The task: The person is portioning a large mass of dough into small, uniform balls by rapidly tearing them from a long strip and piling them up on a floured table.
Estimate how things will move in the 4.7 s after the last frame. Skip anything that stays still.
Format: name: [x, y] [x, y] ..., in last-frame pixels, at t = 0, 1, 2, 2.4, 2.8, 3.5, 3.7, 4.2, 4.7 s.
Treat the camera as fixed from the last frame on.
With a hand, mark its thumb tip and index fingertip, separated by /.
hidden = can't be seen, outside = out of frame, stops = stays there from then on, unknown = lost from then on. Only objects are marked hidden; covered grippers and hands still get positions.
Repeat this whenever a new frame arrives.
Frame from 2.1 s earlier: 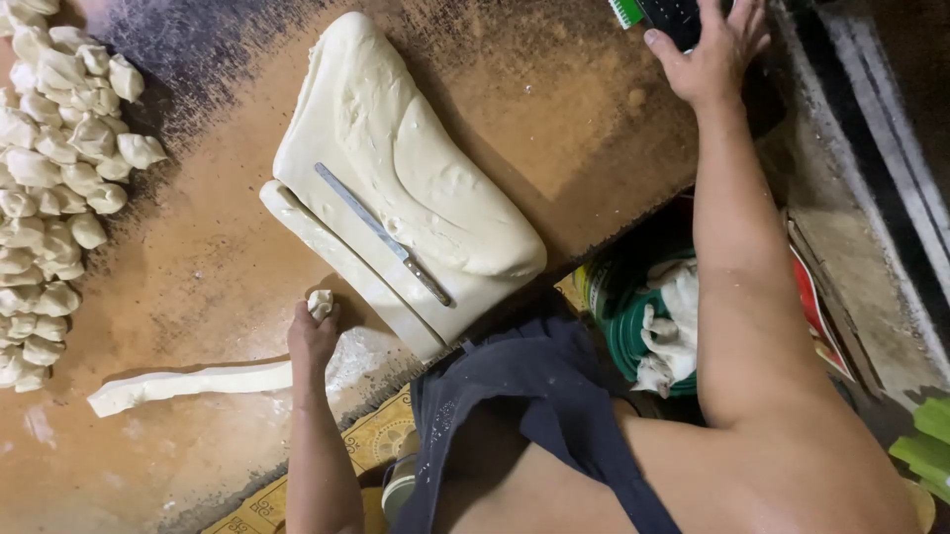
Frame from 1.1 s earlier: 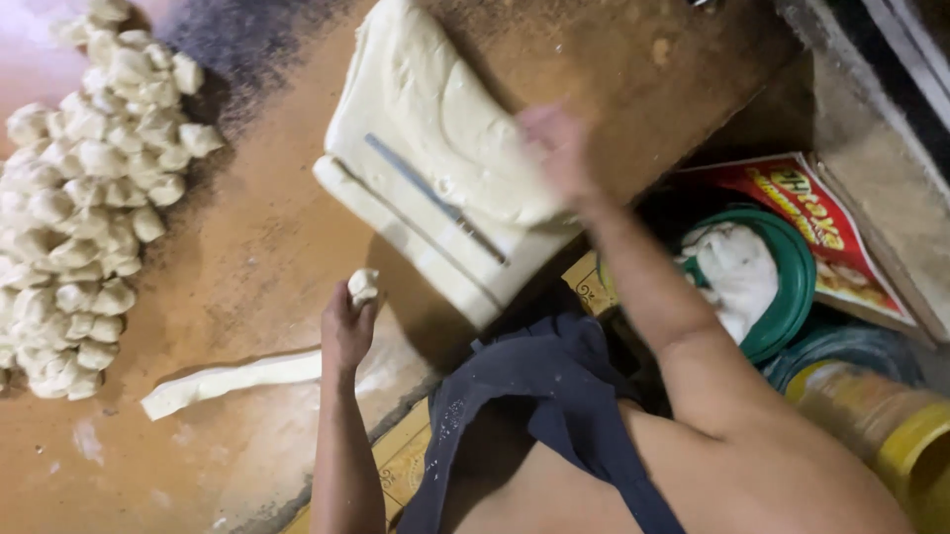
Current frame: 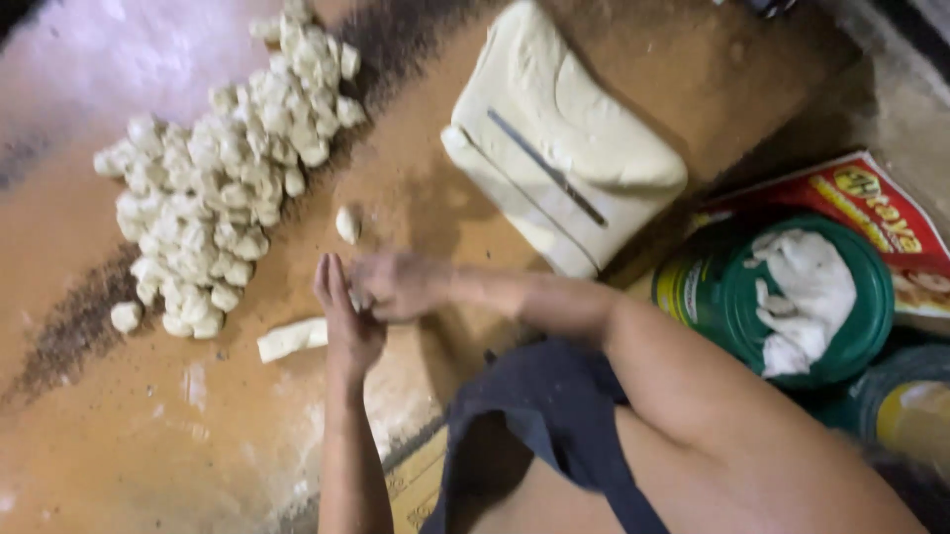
long dough strip: [315, 332] [325, 323] [284, 335] [288, 329] [307, 323] [302, 332] [332, 330] [342, 315] [335, 282]
left hand: [370, 316]/[326, 257] [414, 295]/[413, 295] [350, 282]/[333, 258] [343, 293]/[306, 252] [394, 291]/[393, 296] [358, 279]/[340, 257] [391, 299]/[399, 285] [371, 280]/[372, 285] [349, 286]/[331, 257]
right hand: [364, 317]/[357, 302] [378, 253]/[389, 237] [323, 284]/[314, 281] [336, 287]/[324, 266] [339, 261]/[355, 251] [327, 309]/[309, 283] [369, 239]/[373, 216] [336, 286]/[338, 267] [320, 286]/[311, 279]

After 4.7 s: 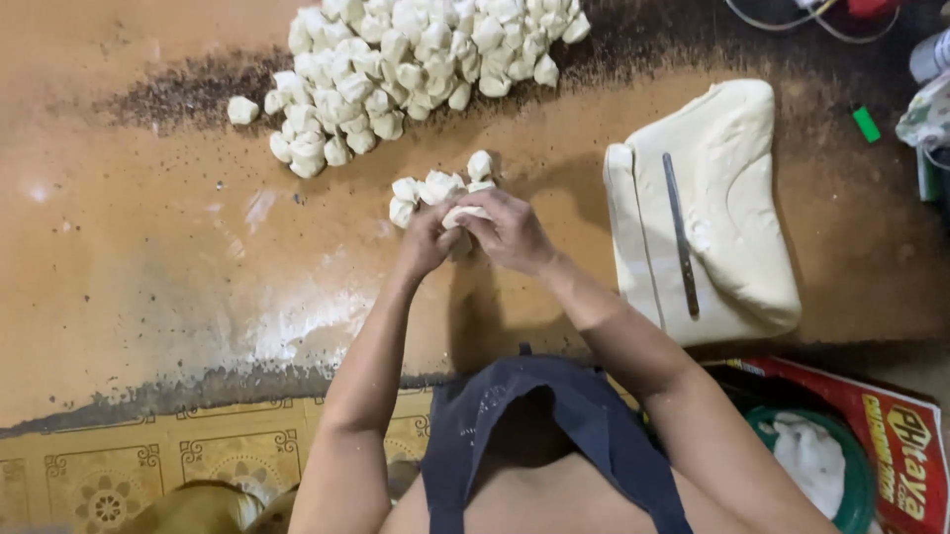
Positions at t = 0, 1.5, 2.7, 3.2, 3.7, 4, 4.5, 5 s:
long dough strip: [462, 218] [491, 258] [492, 225] hidden hidden hidden hidden hidden
long dough strip: [629, 240] [629, 240] [629, 240] [629, 240] [629, 240] [632, 265] [667, 289] [448, 281]
bunch of small dough pieces: [441, 188] [441, 188] [441, 188] [465, 165] hidden hidden hidden hidden
left hand: [463, 227]/[467, 193] [512, 261]/[518, 257] [495, 258]/[493, 257] [470, 206]/[450, 159] [555, 191]/[530, 125] [545, 272]/[543, 236] [599, 316]/[611, 271] [522, 303]/[521, 277]
right hand: [455, 215]/[453, 205] [485, 229]/[499, 179] [482, 208]/[496, 215] [485, 201]/[468, 127] [498, 119]/[487, 119] [603, 177]/[623, 156] [751, 276]/[815, 294] [485, 307]/[499, 317]

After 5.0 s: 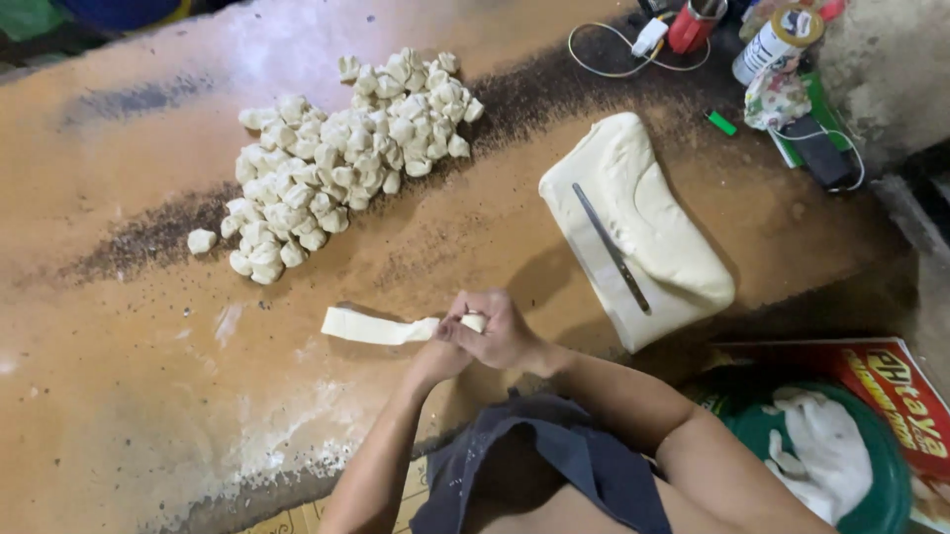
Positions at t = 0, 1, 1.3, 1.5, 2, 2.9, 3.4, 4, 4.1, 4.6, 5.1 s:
long dough strip: [411, 331] [373, 321] [388, 330] [384, 328] [380, 327] [391, 332] [383, 331] [366, 327] [377, 327] [359, 324] [354, 307]
left hand: [487, 336]/[479, 314] [447, 277]/[441, 261] [453, 309]/[446, 310] [454, 298]/[444, 312] [419, 278]/[428, 285] [458, 299]/[456, 309] [435, 296]/[435, 295] [414, 298]/[412, 282] [431, 299]/[429, 323] [408, 294]/[398, 269] [389, 297]/[366, 234]
right hand: [433, 325]/[449, 333] [407, 246]/[427, 240] [431, 255]/[450, 256] [421, 251]/[441, 250] [412, 276]/[400, 254] [429, 262]/[449, 259] [405, 283]/[413, 273] [392, 298]/[391, 284] [408, 281]/[422, 276] [382, 296]/[371, 277] [381, 291]/[379, 290]

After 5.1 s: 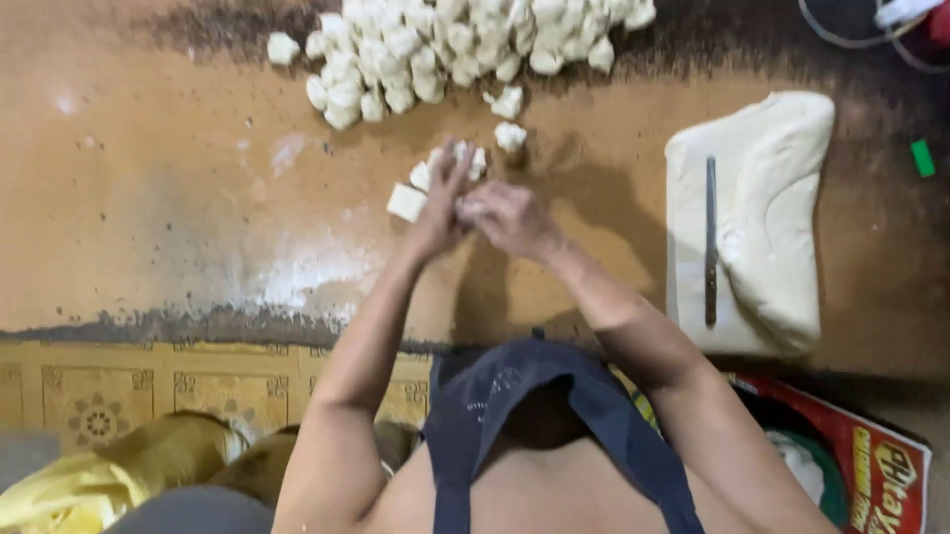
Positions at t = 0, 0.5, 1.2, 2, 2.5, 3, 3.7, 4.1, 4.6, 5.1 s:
long dough strip: [423, 209] [483, 217] [474, 193] [468, 189] [539, 225] [550, 231] [530, 234] hidden hidden hidden
bunch of small dough pieces: [478, 145] [478, 145] [478, 145] [478, 145] [478, 145] [478, 145] [478, 145] [478, 145] outside hidden
left hand: [462, 216]/[471, 142] [497, 242]/[496, 200] [488, 227]/[478, 163] [493, 183]/[455, 146] [532, 225]/[570, 168] [548, 232]/[541, 243] [527, 250]/[521, 255] [440, 207]/[421, 168] outside [534, 204]/[527, 203]
right hand: [463, 212]/[461, 211] [493, 224]/[515, 163] [495, 205]/[517, 168] [460, 246]/[487, 162] [524, 228]/[527, 209] [537, 221]/[549, 218] [520, 223]/[533, 226] [515, 198]/[536, 150] [528, 17]/outside [532, 186]/[538, 167]

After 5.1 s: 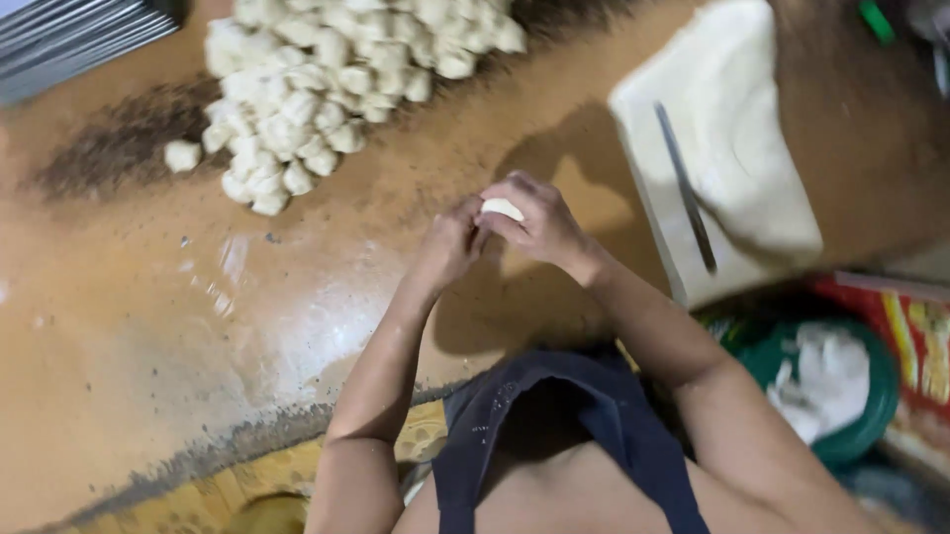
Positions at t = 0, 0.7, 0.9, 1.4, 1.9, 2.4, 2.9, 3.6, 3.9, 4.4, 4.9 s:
table knife: [684, 187] [684, 187] [684, 187] [684, 187] [682, 175] [737, 212] [729, 203] [719, 191] [738, 250] [764, 329] [775, 324]
large dough slab: [717, 151] [717, 151] [717, 151] [757, 162] [757, 188] stops
left hand: [492, 222]/[484, 223] [627, 264]/[620, 243] [658, 183]/[646, 156] unknown
right hand: [482, 215]/[481, 194] [603, 194]/[608, 149] [728, 224]/[742, 184] [938, 158]/outside [713, 226]/[711, 202] [735, 263]/[734, 260] [673, 170]/[661, 129] [743, 245]/[734, 211] [711, 197]/[695, 143] [786, 373]/[779, 340] unknown

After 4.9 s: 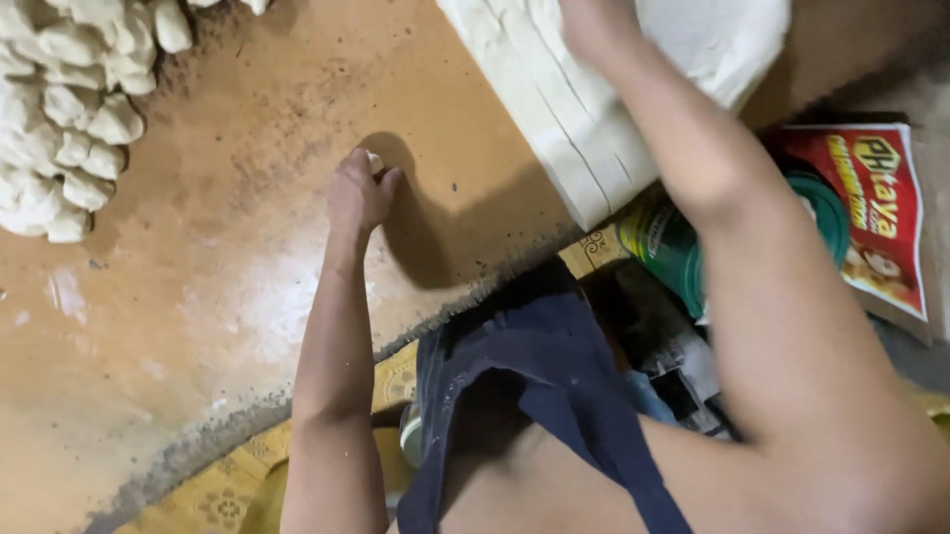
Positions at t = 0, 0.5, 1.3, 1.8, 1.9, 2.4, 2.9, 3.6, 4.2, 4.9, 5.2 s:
table knife: [677, 229] [688, 222] [684, 167] [724, 80] [703, 14] [649, 8] stops
long dough strip: hidden hidden [617, 81] [617, 81] [617, 81] [607, 60] [352, 139] [212, 274] [173, 304] [162, 327] [172, 313]
left hand: [394, 166]/[367, 166] [393, 182]/[364, 180] [395, 185]/[366, 182] [398, 178]/[366, 172] [404, 164]/[381, 158] outside [168, 139]/[105, 130] [344, 360]/[351, 301] [333, 276]/[329, 260] [264, 303]/[257, 284] [279, 339]/[271, 331]

